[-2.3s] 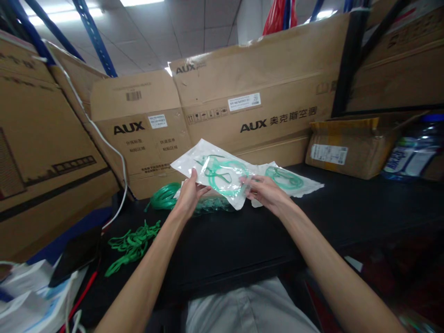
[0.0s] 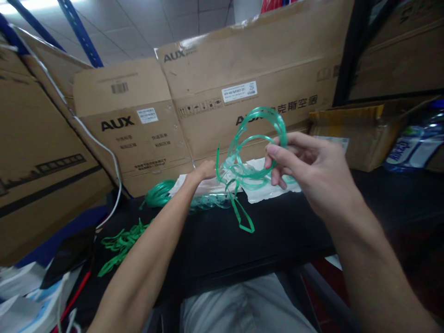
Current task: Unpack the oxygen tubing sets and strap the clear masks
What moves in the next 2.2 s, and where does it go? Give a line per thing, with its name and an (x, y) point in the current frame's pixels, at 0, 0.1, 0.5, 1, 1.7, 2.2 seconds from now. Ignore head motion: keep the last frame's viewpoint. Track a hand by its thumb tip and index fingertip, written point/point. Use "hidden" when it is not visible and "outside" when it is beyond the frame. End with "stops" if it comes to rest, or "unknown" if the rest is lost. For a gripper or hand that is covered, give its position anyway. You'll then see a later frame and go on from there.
coiled green oxygen tubing: (257, 143) (246, 159) (242, 222) (236, 228) (234, 231) (237, 235)
clear oxygen mask: (230, 170) (220, 184) (218, 244) (214, 238) (220, 232) (215, 235)
green elastic strap: (239, 208) (227, 222) (224, 261) (220, 252) (230, 256) (227, 266)
left hand: (225, 168)/(222, 167) (210, 151)/(211, 149) (205, 200)/(205, 200) (228, 204)/(230, 205) (228, 224)/(226, 232) (215, 239)/(219, 229)
right hand: (265, 148)/(270, 155) (251, 161)/(259, 170) (253, 220)/(254, 229) (246, 219)/(251, 221) (230, 223)/(228, 230) (235, 223)/(226, 232)

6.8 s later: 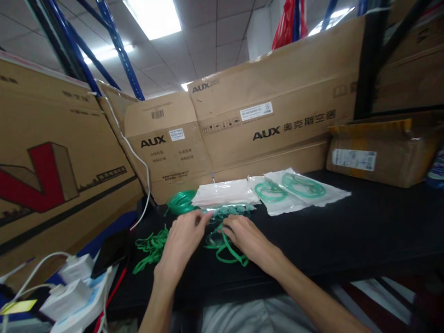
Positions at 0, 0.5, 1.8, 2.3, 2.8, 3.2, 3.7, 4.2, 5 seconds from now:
clear oxygen mask: (216, 233) (220, 227) (221, 226) (224, 219) (227, 212) (229, 211) (228, 211) (235, 205) (230, 208)
green elastic strap: (229, 253) (220, 266) (219, 262) (218, 257) (216, 247) (219, 244) (214, 253) (216, 253) (191, 224)
left hand: (213, 213)/(209, 229) (219, 222)/(214, 232) (220, 222)/(218, 231) (225, 229)/(223, 225) (223, 223)/(220, 223) (222, 221)/(221, 224) (222, 220)/(219, 224) (220, 232)/(220, 238) (200, 215)/(197, 215)
right hand: (222, 228)/(221, 232) (223, 223)/(220, 224) (225, 221)/(223, 223) (229, 213)/(226, 213) (224, 217)/(226, 204) (227, 223)/(224, 205) (228, 221)/(223, 202) (240, 213)/(232, 196) (236, 215)/(228, 198)

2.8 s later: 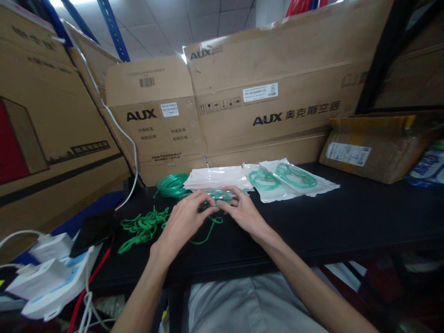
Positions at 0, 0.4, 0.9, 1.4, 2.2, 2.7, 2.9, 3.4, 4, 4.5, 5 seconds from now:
clear oxygen mask: (219, 197) (222, 196) (221, 196) (229, 190) (223, 193) (222, 194) (221, 195) (220, 196) (217, 199) (211, 199) (210, 197)
green elastic strap: (207, 231) (210, 228) (204, 236) (207, 236) (182, 207) (151, 219) (156, 219) hidden hidden hidden hidden
left hand: (216, 207)/(212, 207) (214, 206)/(213, 208) (215, 205)/(210, 209) (212, 217)/(211, 222) (191, 199)/(188, 199) (144, 212)/(140, 210) (154, 213)/(150, 212) (175, 227)/(174, 231) (166, 200)/(162, 201) (205, 195)/(206, 201) (199, 195)/(204, 195)
right hand: (217, 202)/(219, 190) (219, 208)/(217, 190) (220, 206)/(216, 187) (233, 199)/(226, 181) (229, 201)/(222, 184) (227, 203)/(218, 185) (226, 204)/(217, 186) (225, 204)/(215, 187) (222, 209)/(210, 190) (206, 211)/(206, 187) (210, 204)/(208, 187)

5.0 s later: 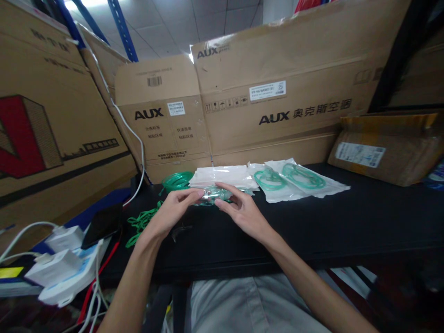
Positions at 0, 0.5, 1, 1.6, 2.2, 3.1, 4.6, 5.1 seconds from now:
clear oxygen mask: (216, 195) (216, 199) (217, 205) (220, 203) (219, 205) (220, 208) (217, 204) (223, 201)
small metal nose clip: (207, 194) (211, 199) (214, 200) (217, 198) (216, 198) (215, 201) (201, 196) (185, 223)
left hand: (205, 193)/(209, 193) (211, 201)/(214, 198) (215, 201)/(214, 198) (214, 198)/(212, 199) (218, 201)/(216, 205) (218, 204)/(218, 196) (203, 203)/(206, 191) (193, 227)/(191, 223)
right hand: (216, 202)/(213, 185) (217, 200)/(214, 191) (218, 201)/(212, 194) (221, 198)/(214, 190) (219, 199)/(212, 191) (219, 198)/(211, 192) (214, 206)/(211, 198) (216, 203)/(217, 194)

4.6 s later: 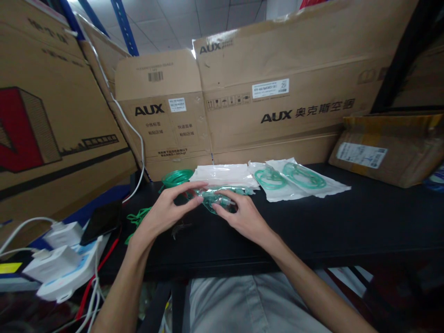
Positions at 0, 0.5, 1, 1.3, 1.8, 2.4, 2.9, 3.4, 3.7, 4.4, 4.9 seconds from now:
clear oxygen mask: (218, 202) (223, 199) (223, 201) (222, 201) (221, 202) (221, 202) (225, 197) (255, 177) (245, 189) (242, 193) (246, 192)
small metal nose clip: (201, 193) (185, 221) (187, 226) (188, 225) (190, 224) (185, 227) (180, 229) hidden hidden hidden hidden
left hand: (204, 200)/(206, 189) (193, 224)/(191, 221) (189, 227)/(189, 224) (192, 223)/(192, 225) (192, 218)/(193, 221) (187, 237)/(191, 242) (180, 229)/(180, 229) (214, 196)/(212, 194) (237, 192)/(236, 186) (235, 193)/(234, 188) (238, 188)/(237, 182)
right hand: (215, 204)/(211, 195) (217, 201)/(217, 192) (215, 202)/(215, 194) (215, 203)/(214, 195) (215, 204)/(212, 196) (214, 204)/(213, 197) (220, 198)/(218, 190) (251, 183)/(248, 174) (250, 192)/(246, 184) (247, 197)/(241, 187) (272, 194)/(268, 189)

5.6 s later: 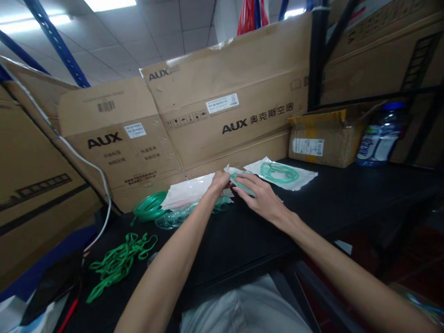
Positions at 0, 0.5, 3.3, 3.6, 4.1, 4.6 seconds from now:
second white pouch with clear front: (243, 182) (230, 137) (203, 186) (197, 190) stops
green tubing coil with mask: (242, 181) (229, 132) (237, 206) (228, 233) (222, 235) (220, 236)
left hand: (233, 167)/(234, 173) (206, 136)/(211, 144) (204, 171)/(199, 172) (214, 231)/(220, 227) (212, 247)/(214, 237) (204, 256)/(211, 244)
right hand: (240, 187)/(233, 183) (251, 164)/(248, 167) (247, 200)/(245, 213) (235, 217)/(236, 213) (216, 251)/(221, 250) (230, 252)/(222, 259)

